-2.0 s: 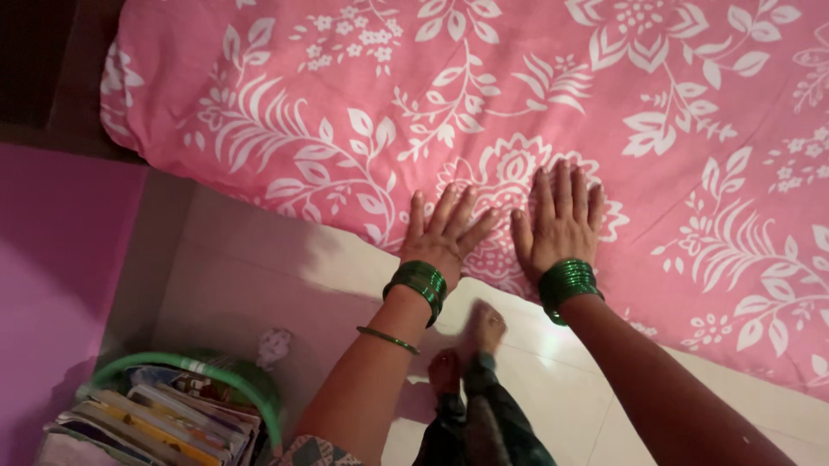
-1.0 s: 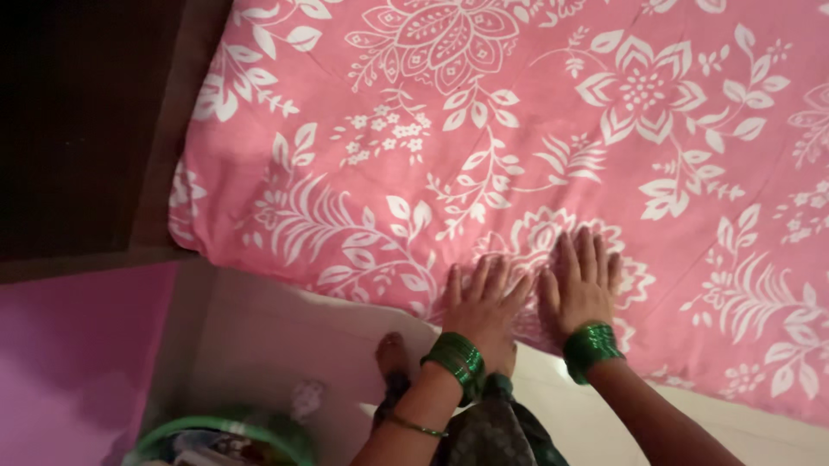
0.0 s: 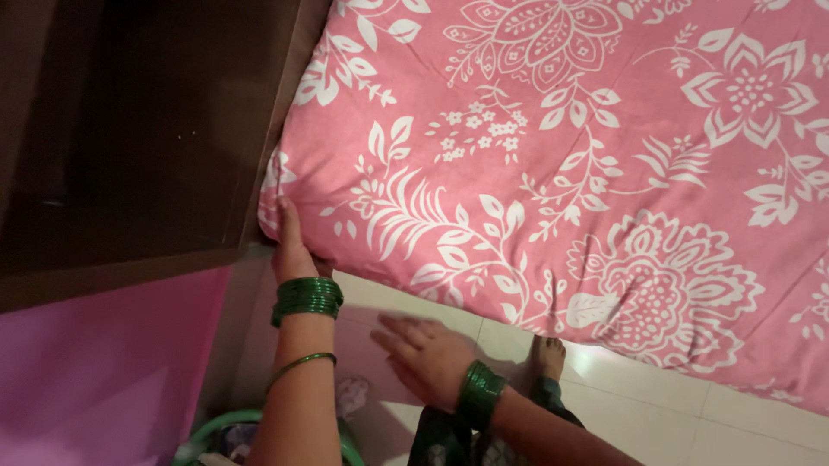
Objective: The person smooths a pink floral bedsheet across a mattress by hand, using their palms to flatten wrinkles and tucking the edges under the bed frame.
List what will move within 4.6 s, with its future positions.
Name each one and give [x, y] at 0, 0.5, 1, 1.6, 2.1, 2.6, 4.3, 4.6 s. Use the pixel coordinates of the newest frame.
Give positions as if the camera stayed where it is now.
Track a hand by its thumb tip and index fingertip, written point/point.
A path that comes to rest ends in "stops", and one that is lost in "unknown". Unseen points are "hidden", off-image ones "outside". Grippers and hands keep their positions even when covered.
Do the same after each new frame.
pink floral bedsheet: [570, 162] [564, 166] [570, 167] [558, 166] [561, 170] [544, 112] outside outside
left hand: [285, 201]/[306, 212] [269, 206]/[267, 201] [291, 191]/[308, 217] [366, 223]/[303, 197] [388, 194]/[355, 152] [347, 56]/outside outside outside
right hand: [393, 364]/[377, 331] [362, 301]/[369, 265] [347, 343]/[342, 317] [376, 268]/[380, 218] [442, 210]/[472, 168] [520, 52]/[554, 2] outside unknown

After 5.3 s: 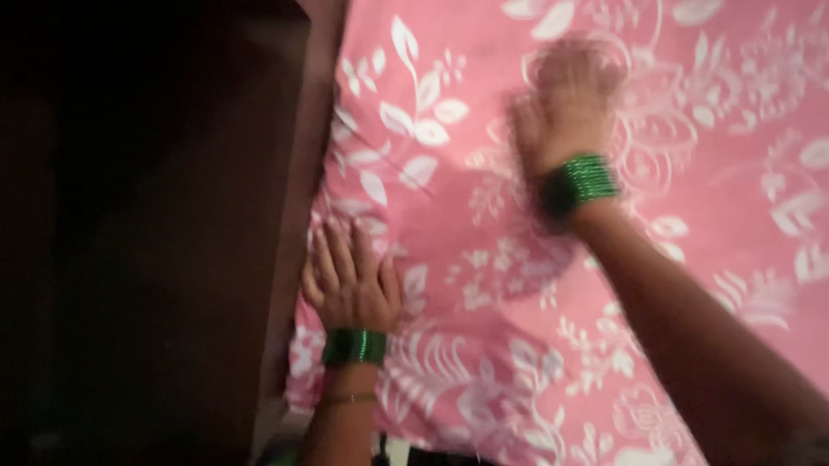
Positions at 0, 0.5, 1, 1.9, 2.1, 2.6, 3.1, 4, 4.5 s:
pink floral bedsheet: [576, 259] [614, 290] [635, 305] [702, 181] [725, 154] [735, 171] [740, 166] [631, 346] [625, 366]
left hand: [386, 255]/[355, 218] [394, 271]/[362, 235] [401, 285]/[371, 249] outside outside outside [525, 2]/outside [415, 257]/[366, 205] [420, 258]/[359, 199]
right hand: [519, 104]/[554, 47] [607, 144]/[652, 93] [465, 258]/[473, 195] [795, 46]/outside [804, 40]/outside [801, 53]/outside [802, 47]/outside [447, 293]/[464, 230] [388, 395]/[373, 339]

